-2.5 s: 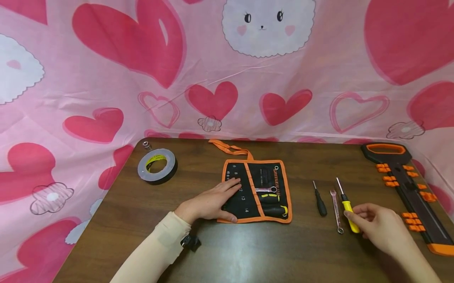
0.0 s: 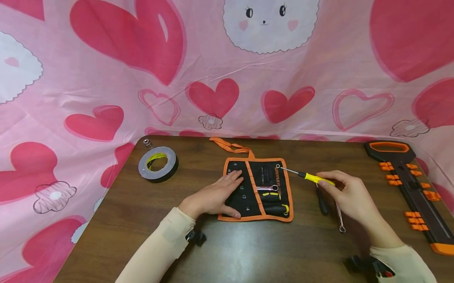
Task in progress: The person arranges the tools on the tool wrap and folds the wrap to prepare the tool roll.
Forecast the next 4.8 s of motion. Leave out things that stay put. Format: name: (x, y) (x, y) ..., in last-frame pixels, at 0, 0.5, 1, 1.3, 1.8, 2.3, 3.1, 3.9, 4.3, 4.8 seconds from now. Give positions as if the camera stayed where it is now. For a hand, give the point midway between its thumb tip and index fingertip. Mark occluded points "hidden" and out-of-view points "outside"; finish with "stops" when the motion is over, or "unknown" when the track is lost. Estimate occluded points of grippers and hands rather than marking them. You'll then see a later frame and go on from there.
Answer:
yellow-handled screwdriver: (310, 178) (299, 176) (289, 176) (286, 177) (281, 178) (276, 178) (267, 179) (263, 179) (262, 179) (259, 179)
right hand: (320, 179) (308, 177) (298, 177) (295, 177) (289, 178) (283, 178) (275, 179) (269, 180) (269, 179) (264, 179)

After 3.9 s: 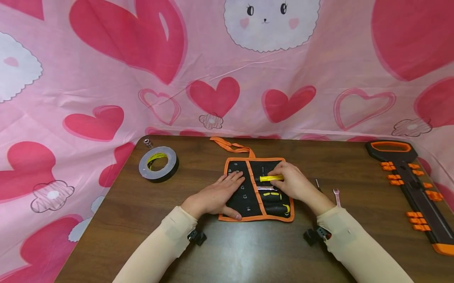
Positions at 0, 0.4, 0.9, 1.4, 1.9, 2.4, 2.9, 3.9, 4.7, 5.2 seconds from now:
small black screwdriver: (318, 186) (318, 186) (318, 186) (318, 186) (318, 186) hidden hidden (324, 198) (321, 195) (312, 185)
right hand: (270, 180) (270, 179) (265, 179) (264, 178) (264, 179) (274, 179) (297, 185) (325, 206) (327, 206) (320, 196)

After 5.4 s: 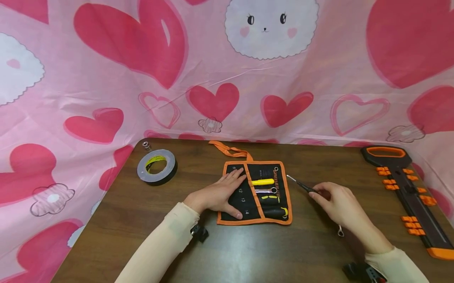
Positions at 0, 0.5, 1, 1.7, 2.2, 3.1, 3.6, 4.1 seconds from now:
small black screwdriver: (304, 186) (293, 182) (285, 178) (275, 174) (269, 173) (263, 173) stops
right hand: (313, 195) (300, 188) (294, 182) (283, 175) (277, 174) (267, 172) stops

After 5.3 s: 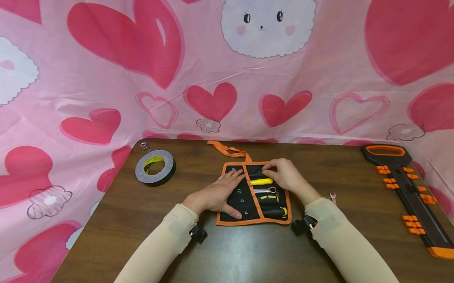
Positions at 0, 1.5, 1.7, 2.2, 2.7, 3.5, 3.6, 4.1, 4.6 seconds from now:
small silver combination wrench: (333, 199) (333, 199) (333, 199) (333, 199) (333, 199) (333, 199) (333, 199) (336, 214) (333, 212)
right hand: (264, 172) (277, 175) (284, 176) (301, 181) (317, 188) (334, 202) (337, 205) (339, 214) (336, 219)

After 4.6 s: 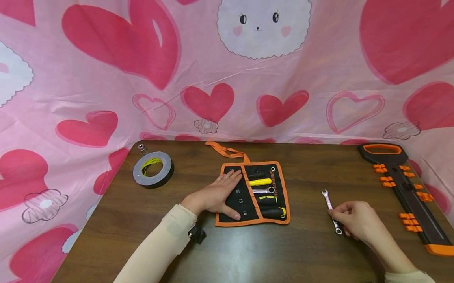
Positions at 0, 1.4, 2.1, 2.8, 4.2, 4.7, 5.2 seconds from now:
small silver combination wrench: (331, 211) (329, 195) (321, 186) (312, 183) (288, 175) (277, 171) (268, 168)
right hand: (334, 218) (334, 199) (327, 191) (313, 187) (291, 177) (281, 173) (271, 169)

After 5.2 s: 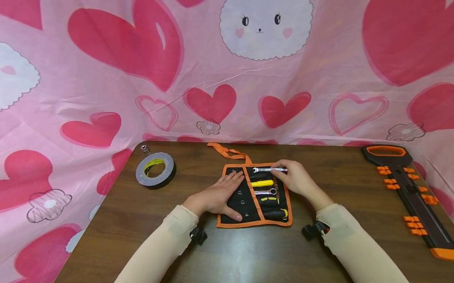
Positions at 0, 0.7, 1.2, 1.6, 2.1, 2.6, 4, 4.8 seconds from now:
small silver combination wrench: (270, 169) (263, 168) (260, 169) (260, 169) (261, 170) (257, 169) (253, 170) (252, 170)
right hand: (272, 170) (265, 169) (262, 169) (262, 169) (273, 169) (270, 169) (262, 169) (266, 167)

